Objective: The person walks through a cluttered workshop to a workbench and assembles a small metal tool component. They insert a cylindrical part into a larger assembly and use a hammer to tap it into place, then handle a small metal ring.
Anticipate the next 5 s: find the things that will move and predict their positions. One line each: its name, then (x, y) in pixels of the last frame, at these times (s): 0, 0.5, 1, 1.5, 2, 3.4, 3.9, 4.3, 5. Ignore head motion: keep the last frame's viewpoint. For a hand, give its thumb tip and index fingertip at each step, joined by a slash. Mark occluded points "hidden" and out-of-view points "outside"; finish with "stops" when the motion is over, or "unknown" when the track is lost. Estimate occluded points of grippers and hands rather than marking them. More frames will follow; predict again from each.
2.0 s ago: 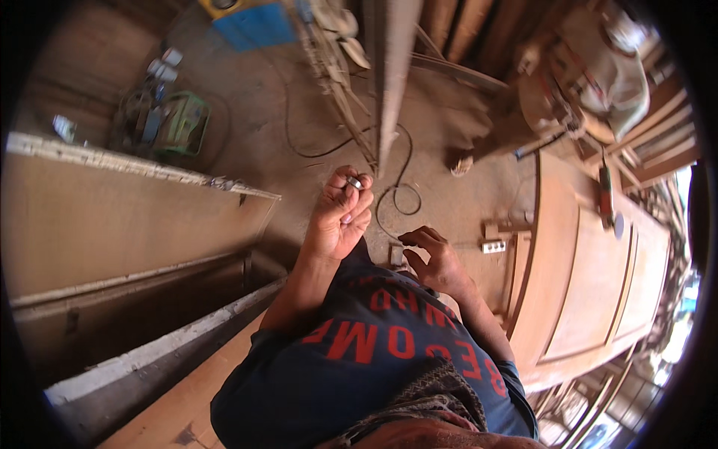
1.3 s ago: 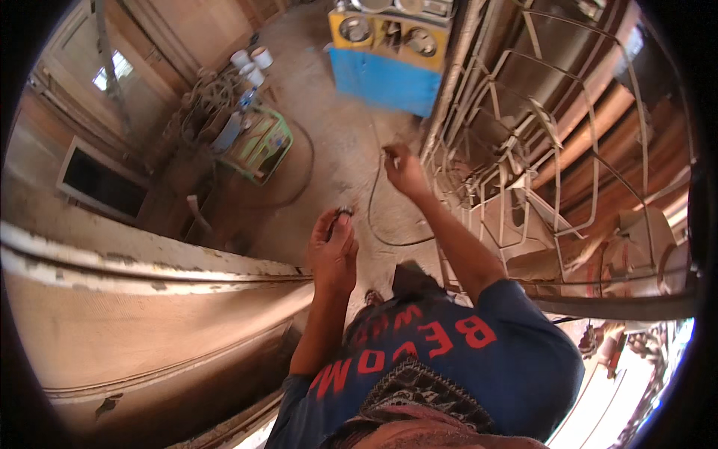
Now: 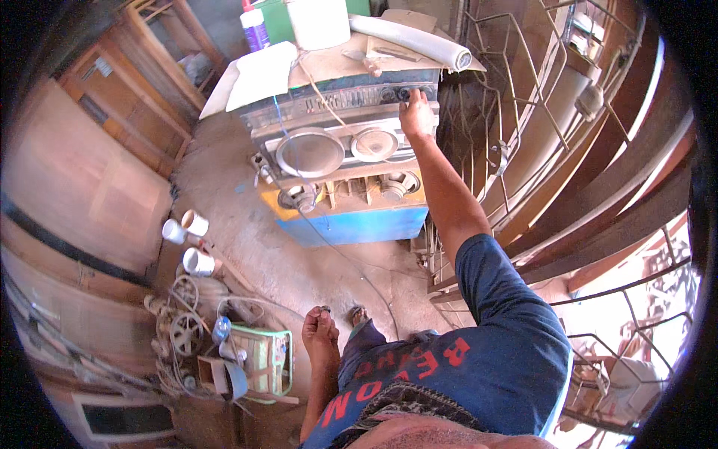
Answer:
small dark metal bearing: (324, 309) (302, 254) (321, 220) (358, 199) (365, 187) (518, 369) (540, 426) outside hidden
small shiny ball bearing ring: hidden hidden hidden hidden (412, 95) (559, 415) outside outside hidden
left hand: (325, 314)/(322, 311) (301, 258)/(299, 253) (318, 224)/(320, 216) (353, 200)/(358, 197) (359, 187)/(367, 188) (534, 363)/(528, 373) (541, 427)/(544, 424) outside unknown
right hand: (402, 104)/(412, 94) (407, 101)/(418, 101) (407, 99)/(419, 103) (410, 120)/(424, 114) (404, 99)/(417, 99) (554, 417)/(561, 409) outside outside unknown

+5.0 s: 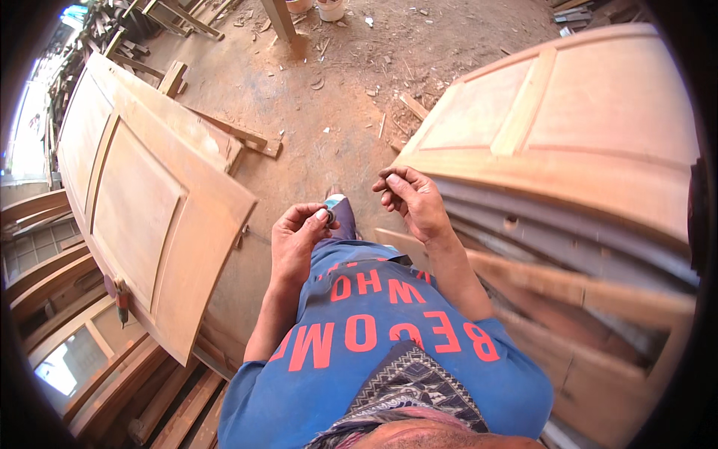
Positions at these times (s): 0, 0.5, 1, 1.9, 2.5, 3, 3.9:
small dark metal bearing: (329, 217) (383, 6) outside hidden hidden hidden hidden
left hand: (325, 215)/(324, 208) outside/(375, 4) outside unknown
right hand: (392, 181)/(382, 175) (392, 4)/outside outside (544, 11)/(548, 16) (584, 39)/(586, 43) (621, 75)/(623, 79) (656, 123)/(657, 126)

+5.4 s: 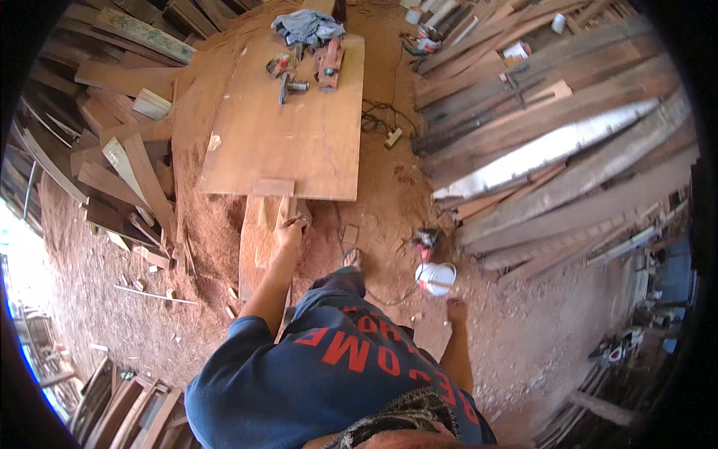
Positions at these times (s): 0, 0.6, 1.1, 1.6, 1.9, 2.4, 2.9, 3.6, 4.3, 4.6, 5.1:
small dark metal bearing: (301, 220) (302, 114) (290, 83) hidden hidden hidden hidden hidden hidden hidden hidden
small shiny ball bearing ring: hidden hidden hidden hidden hidden (353, 7) (351, 4) (385, 22) (384, 21) (385, 20) (365, 24)
blue-grey striped cloth: (306, 27) (306, 27) (306, 27) (306, 27) (306, 27) (306, 27) (306, 27) (304, 33) (294, 29) (291, 9) (230, 12)
left hand: (305, 221)/(303, 220) (302, 112)/(299, 113) (291, 83)/(285, 86) (284, 85)/(277, 87) (283, 79)/(275, 82) (337, 23)/(331, 24) (354, 4)/(350, 9) (386, 21)/(384, 23) (385, 21)/(385, 23) (386, 20)/(385, 21) (365, 25)/(364, 25)
right hand: (451, 300)/(452, 300) (472, 218)/(474, 222) (481, 120)/(482, 121) (446, 79)/(447, 81) (423, 54)/(423, 56) (353, 8)/(351, 11) (349, 0)/(347, 3) (311, 20)/(298, 21) (278, 2)/(273, 9) outside outside

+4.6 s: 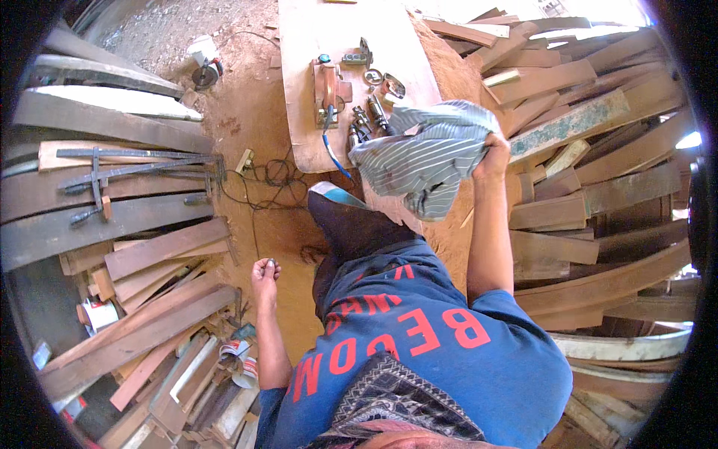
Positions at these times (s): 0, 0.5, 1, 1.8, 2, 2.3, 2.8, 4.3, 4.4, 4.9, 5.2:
small shiny ball bearing ring: (273, 263) (306, 257) (326, 238) (363, 202) (375, 181) (385, 174) (397, 161) (415, 158) (416, 157) (413, 165) (420, 172)
blue-grey striped cloth: (426, 155) (482, 62) (442, 39) (389, 53) stops
cylindrical metal motor armature: hidden (352, 147) (352, 147) (352, 147) (352, 147) (352, 147) (349, 144) (409, 188) (410, 192) (409, 199) (406, 201)
left hand: (271, 259)/(271, 259) (305, 253)/(306, 254) (329, 272)/(330, 271) (361, 200)/(354, 198) (375, 183)/(364, 179) (380, 171)/(370, 166) (355, 152)/(339, 148) (419, 191)/(410, 182) (420, 196)/(408, 185) (423, 203)/(406, 190) (421, 206)/(403, 191)
right hand: (486, 139)/(480, 113) (546, 31)/(541, 19) (485, 2)/outside (385, 156)/(373, 138) (386, 184)/(377, 173) (393, 178)/(387, 168) (401, 165)/(398, 157) (421, 157)/(412, 157) (424, 153)/(416, 155) (420, 168)/(413, 162) (425, 176)/(419, 165)

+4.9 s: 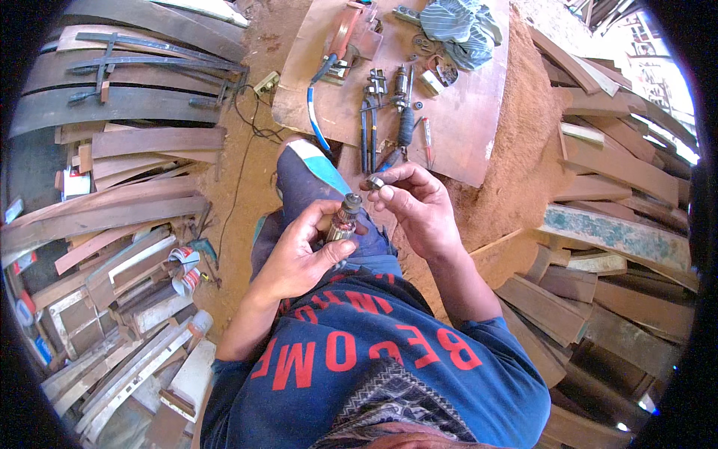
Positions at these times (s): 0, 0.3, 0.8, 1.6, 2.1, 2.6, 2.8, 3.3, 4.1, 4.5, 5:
small shiny ball bearing ring: (376, 183) (373, 201) (380, 179) (354, 225) (366, 207) (339, 157) (332, 162) (333, 165) (347, 187) (352, 175) (351, 181)
cylindrical metal motor armature: (342, 228) (339, 227) (326, 240) (312, 260) (314, 238) (319, 224) (318, 226) (317, 225) (330, 195) (329, 194) (326, 204)
left hand: (355, 244)/(349, 211) (355, 244)/(347, 210) (321, 233)/(323, 173) (302, 281)/(339, 256) (347, 255)/(314, 185) (348, 232)/(310, 169) (347, 232)/(311, 171) (346, 233)/(314, 172) (359, 210)/(343, 175) (356, 208)/(331, 160) (351, 216)/(337, 167)
right hand: (382, 193)/(380, 179) (377, 211)/(376, 190) (385, 187)/(381, 178) (360, 241)/(357, 216) (370, 218)/(369, 197) (349, 167)/(345, 158) (343, 171)/(336, 159) (345, 173)/(340, 158) (352, 203)/(360, 159) (356, 195)/(361, 159) (353, 197)/(361, 162)

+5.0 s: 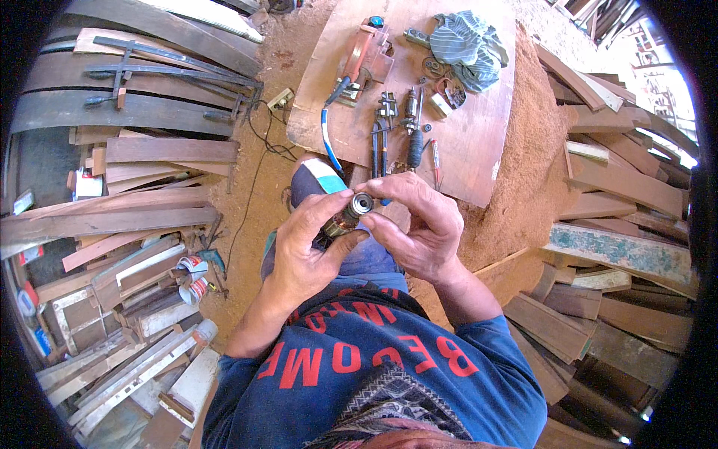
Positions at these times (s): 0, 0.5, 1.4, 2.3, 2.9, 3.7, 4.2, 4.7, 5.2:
small shiny ball bearing ring: (362, 203) (389, 170) (374, 184) (389, 173) (376, 138) stops
cylindrical metal motor armature: (339, 223) (339, 229) (346, 225) (368, 185) (360, 151) (348, 146) (352, 150) (358, 148) (358, 148)
left hand: (362, 235)/(350, 190) (359, 243)/(339, 194) (367, 240)/(353, 187) (384, 195)/(382, 168) (375, 152)/(375, 133) (365, 144)/(365, 134) (365, 149)/(361, 136) (363, 154)/(367, 127) (366, 154)/(369, 134)
right hand: (364, 217)/(372, 186) (410, 166)/(402, 171) (383, 193)/(377, 183) (394, 190)/(395, 174) (377, 146)/(381, 131) (369, 152)/(371, 136) (371, 158)/(373, 141) (376, 150)/(379, 135) (373, 150)/(378, 133)

